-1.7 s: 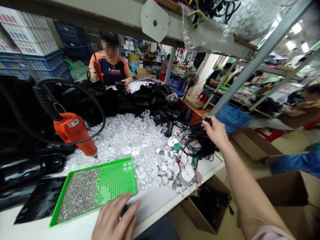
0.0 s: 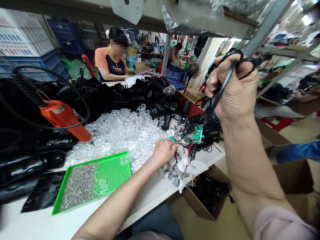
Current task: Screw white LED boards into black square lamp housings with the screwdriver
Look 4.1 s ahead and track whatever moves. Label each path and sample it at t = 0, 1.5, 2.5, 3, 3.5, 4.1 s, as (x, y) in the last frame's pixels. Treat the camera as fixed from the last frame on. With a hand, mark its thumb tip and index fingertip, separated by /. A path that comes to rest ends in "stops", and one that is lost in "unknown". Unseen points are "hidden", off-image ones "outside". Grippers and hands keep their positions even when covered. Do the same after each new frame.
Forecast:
white LED board with wired green circuit and black cord: (196, 167) (108, 215) (97, 225) (98, 224) (105, 222) (102, 226)
left hand: (178, 146)/(177, 150) (111, 207)/(115, 187) (112, 234)/(103, 212) (104, 223)/(103, 210) (109, 220)/(106, 209) (108, 220)/(106, 209)
right hand: (224, 63)/(218, 65) (131, 218)/(128, 182) (116, 227)/(109, 225) (115, 230)/(111, 221) outside outside

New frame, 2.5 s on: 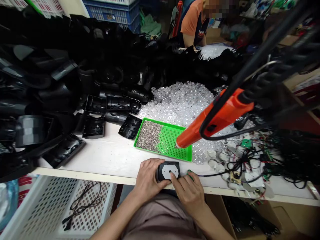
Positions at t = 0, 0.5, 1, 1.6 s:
left hand: (167, 181)/(165, 162) (164, 170)/(163, 161) (166, 170)/(164, 161) (167, 170)/(165, 161)
right hand: (176, 181)/(171, 175) (174, 181)/(171, 173) (179, 204)/(177, 195) (169, 206)/(167, 205)

